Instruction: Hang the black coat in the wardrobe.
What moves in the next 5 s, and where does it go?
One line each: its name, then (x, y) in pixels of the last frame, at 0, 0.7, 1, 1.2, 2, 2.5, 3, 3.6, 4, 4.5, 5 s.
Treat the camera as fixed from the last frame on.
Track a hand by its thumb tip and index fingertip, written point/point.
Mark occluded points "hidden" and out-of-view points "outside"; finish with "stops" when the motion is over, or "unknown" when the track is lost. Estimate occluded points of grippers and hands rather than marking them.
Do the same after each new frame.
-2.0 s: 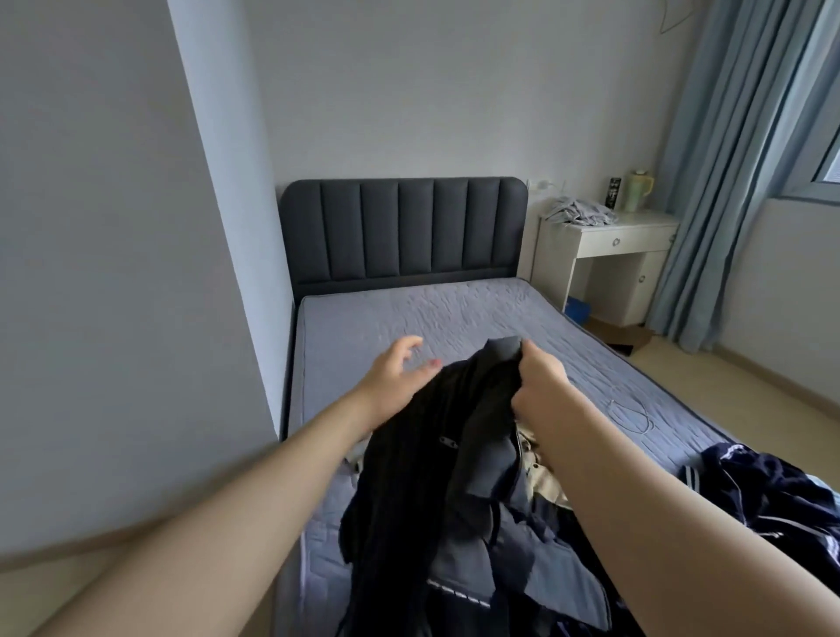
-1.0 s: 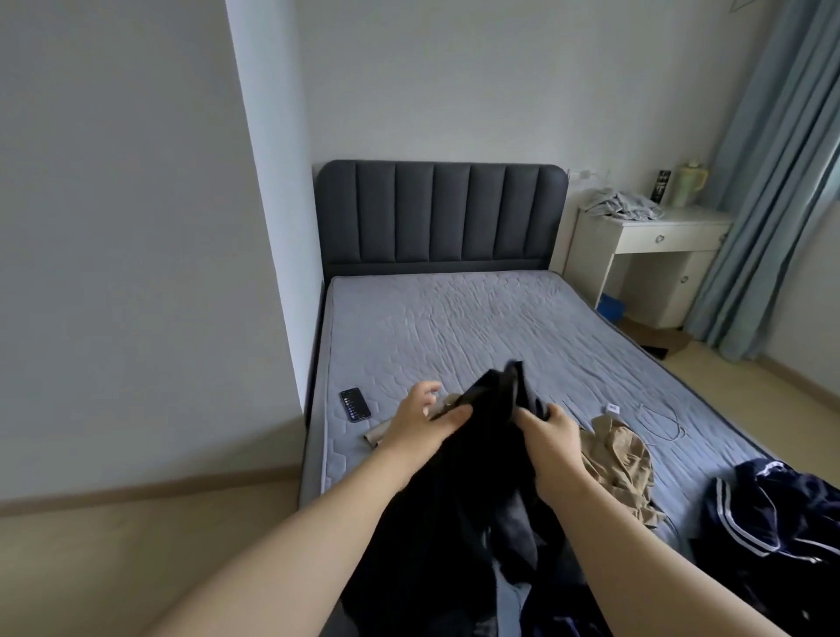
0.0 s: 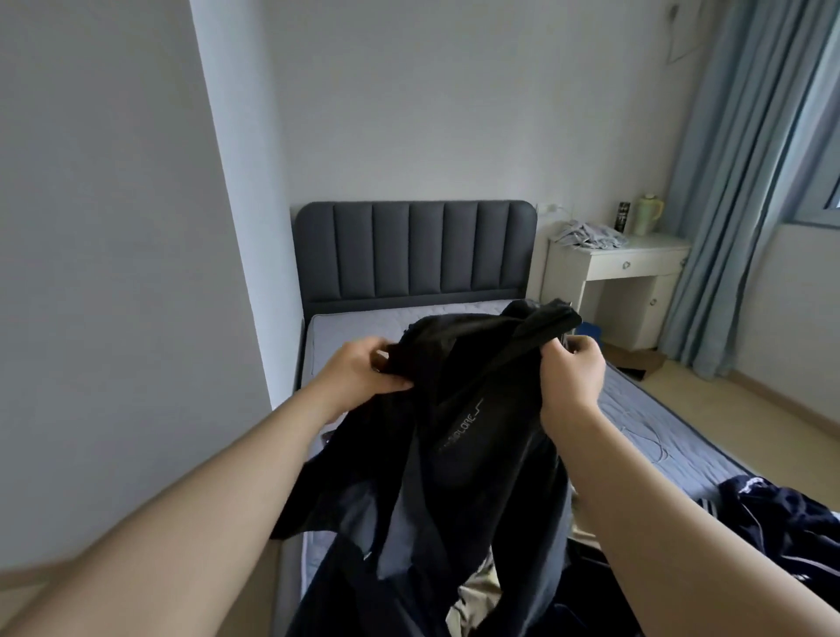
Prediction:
black coat: (446, 460) (435, 485) (461, 502) (458, 493) (334, 497) (95, 617) outside hidden hidden hidden hidden
left hand: (413, 379)/(407, 358) (444, 345)/(443, 342) (478, 455)/(469, 372) (413, 388)/(419, 378) (327, 335)/(322, 373) outside unknown
right hand: (545, 333)/(550, 344) (463, 389)/(467, 384) (483, 381)/(482, 383) (487, 376)/(489, 383) (396, 384)/(393, 401) (144, 455)/(122, 456) outside unknown

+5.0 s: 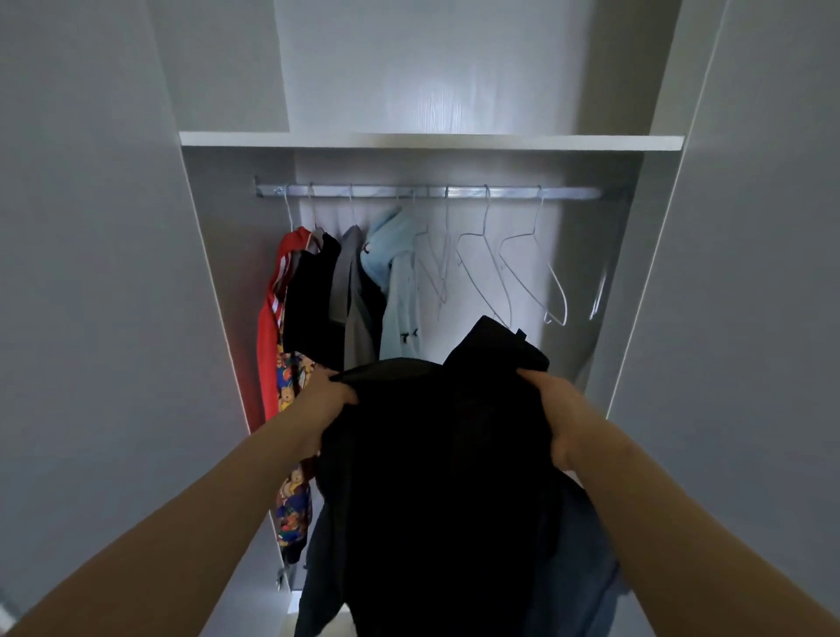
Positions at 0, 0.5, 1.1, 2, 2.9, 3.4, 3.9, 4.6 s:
black coat: (446, 493) (440, 376) (390, 351) (360, 337) (353, 346) (365, 341) (396, 345) (420, 348)
white wire hanger: hidden (442, 252) (425, 247) (409, 242) (410, 254) stops
left hand: (349, 403)/(351, 393) (394, 289)/(403, 298) (366, 271)/(371, 283) (344, 271)/(348, 282) (344, 281)/(349, 290) (355, 282)/(359, 290) (407, 282)/(410, 291) (431, 286)/(430, 299)
right hand: (509, 369)/(492, 385) (473, 319)/(471, 324) (409, 290)/(418, 282) (399, 266)/(394, 266) (410, 269)/(410, 260) (410, 267)/(408, 261) (447, 270)/(451, 259) (451, 279)/(453, 284)

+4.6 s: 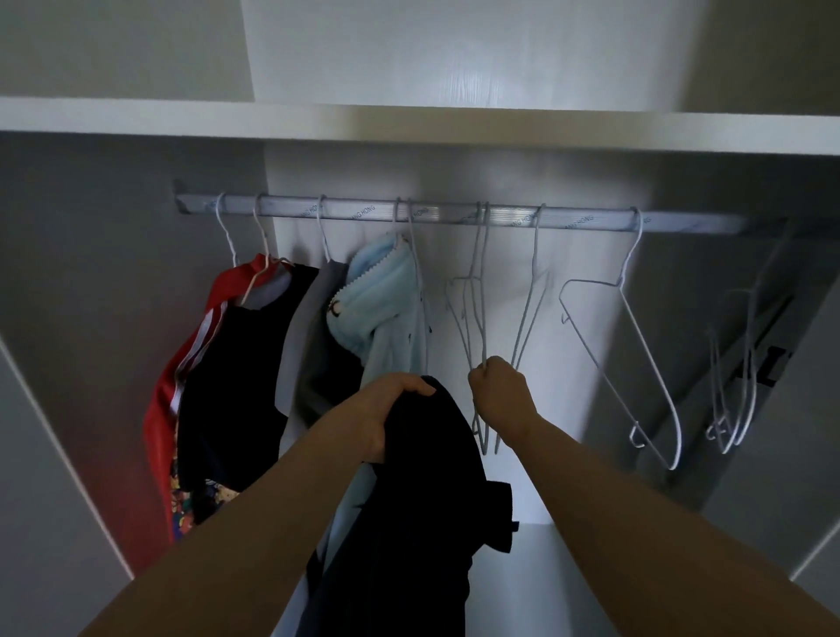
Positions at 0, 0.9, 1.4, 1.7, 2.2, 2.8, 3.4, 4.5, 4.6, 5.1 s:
black coat: (413, 525) (428, 544) (359, 552) (341, 580) outside outside outside outside outside hidden
white wire hanger: (420, 309) (420, 309) (439, 320) (455, 346) (496, 531) outside outside outside outside outside
bunch of white wire hangers: (488, 328) (530, 336) stops
left hand: (441, 396)/(439, 415) (454, 421)/(466, 418) (381, 421)/(386, 433) (372, 435)/(375, 447) (397, 527)/(393, 460) outside outside outside outside outside
right hand: (479, 367)/(482, 384) (451, 358)/(447, 353) (439, 353)/(434, 343) (459, 396)/(461, 401) (571, 633)/outside outside outside outside outside unknown

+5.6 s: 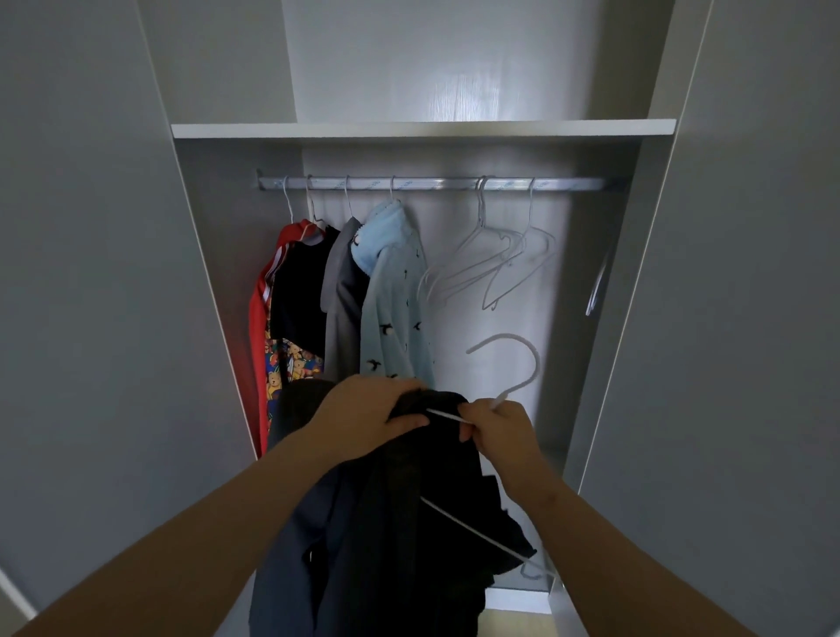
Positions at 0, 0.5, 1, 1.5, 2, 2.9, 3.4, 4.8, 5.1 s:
black coat: (381, 519) (365, 456) (327, 430) (320, 450) (360, 464) (384, 443) (415, 461) (400, 487) (406, 485)
white wire hanger: (466, 473) (449, 340) (416, 306) (376, 354) (376, 372) (398, 345) (415, 360) (396, 390) (398, 388)
left hand: (432, 412)/(434, 386) (388, 298)/(384, 296) (330, 245)/(333, 231) (270, 283)/(274, 285) (311, 354)/(293, 352) (274, 265)/(278, 263) (387, 382)/(379, 388) (391, 358)/(385, 337) (390, 354)/(391, 328)
right hand: (461, 405)/(462, 434) (454, 429)/(473, 401) (455, 441)/(454, 456) (481, 341)/(477, 356) (477, 295)/(480, 323) (463, 336)/(485, 366) (473, 341)/(494, 373) (407, 336)/(399, 339) (440, 363)/(481, 403)

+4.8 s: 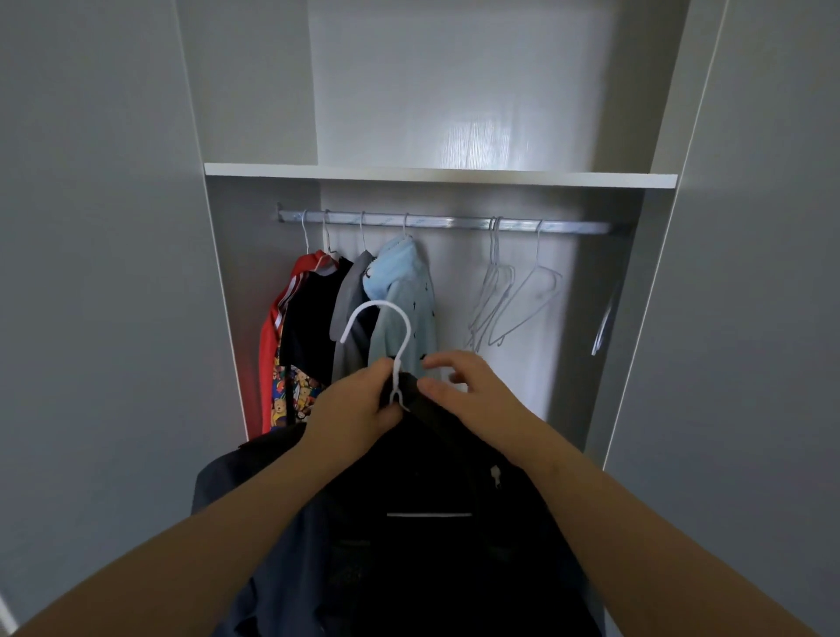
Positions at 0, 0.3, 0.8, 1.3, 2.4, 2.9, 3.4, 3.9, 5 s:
black coat: (407, 525) (412, 525) (451, 528) (498, 520) (404, 343) (410, 285) (413, 298) (402, 311) (411, 398)
white wire hanger: (407, 427) (408, 424) (442, 420) (507, 418) (430, 271) (425, 219) (428, 241) (428, 244) hidden
left hand: (402, 393)/(397, 373) (401, 389)/(403, 363) (430, 389)/(418, 374) (454, 393)/(452, 383) (378, 296)/(388, 293) (400, 265)/(404, 269) (402, 281)/(409, 278) (406, 302)/(408, 298) outside
right hand: (420, 373)/(411, 376) (449, 401)/(489, 443) (479, 369)/(521, 422) (559, 407)/(566, 428) (438, 305)/(432, 318) (443, 241)/(439, 251) (440, 269)/(440, 281) (440, 299)/(435, 308) outside

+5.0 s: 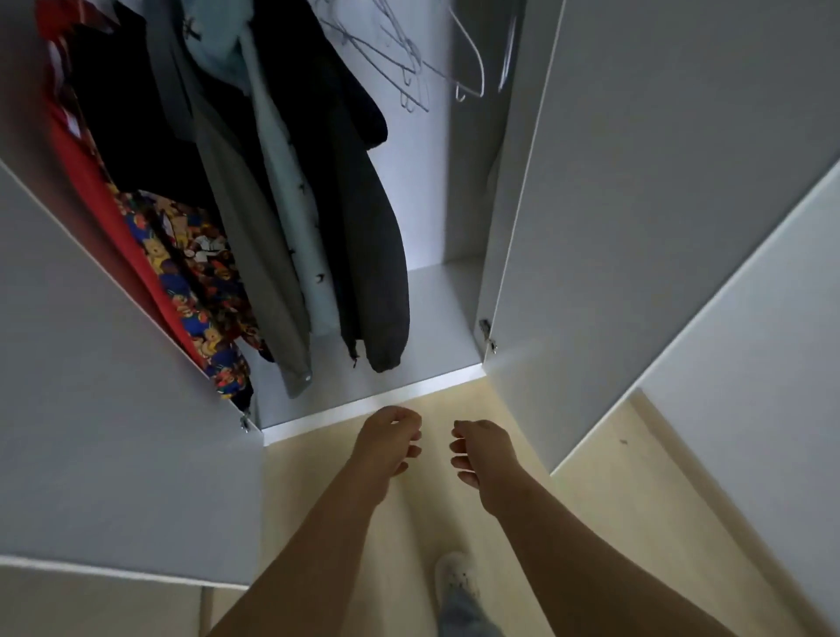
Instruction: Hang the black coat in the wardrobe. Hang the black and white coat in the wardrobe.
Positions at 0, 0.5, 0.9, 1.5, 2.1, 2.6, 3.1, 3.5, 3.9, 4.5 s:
left hand: (416, 416)/(420, 418) outside outside unknown
right hand: (455, 431)/(454, 439) outside outside unknown

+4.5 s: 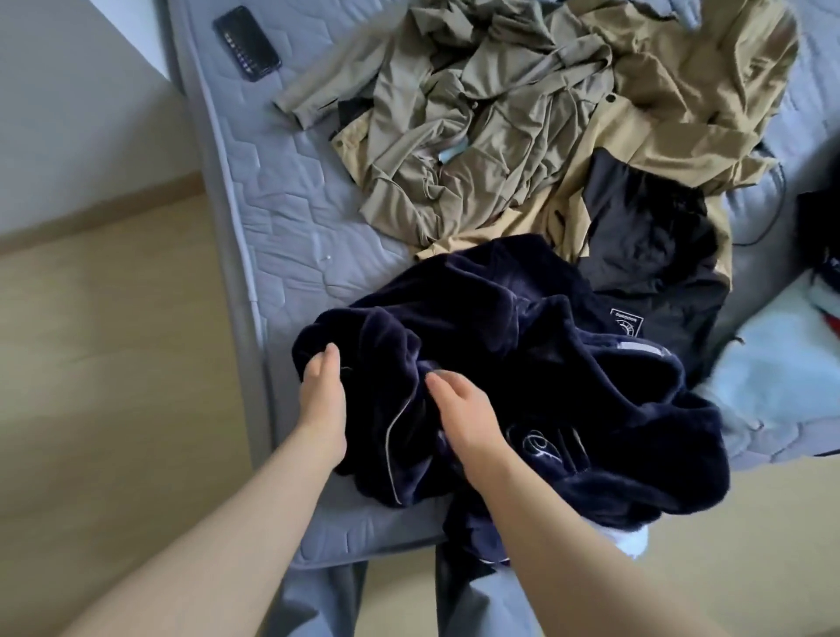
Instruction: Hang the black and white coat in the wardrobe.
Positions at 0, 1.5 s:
dark velvet coat with white trim: (505, 387) (491, 349)
left hand: (334, 341)/(338, 344) (492, 240)/(453, 204)
right hand: (427, 375)/(420, 370) (594, 441)/(615, 431)

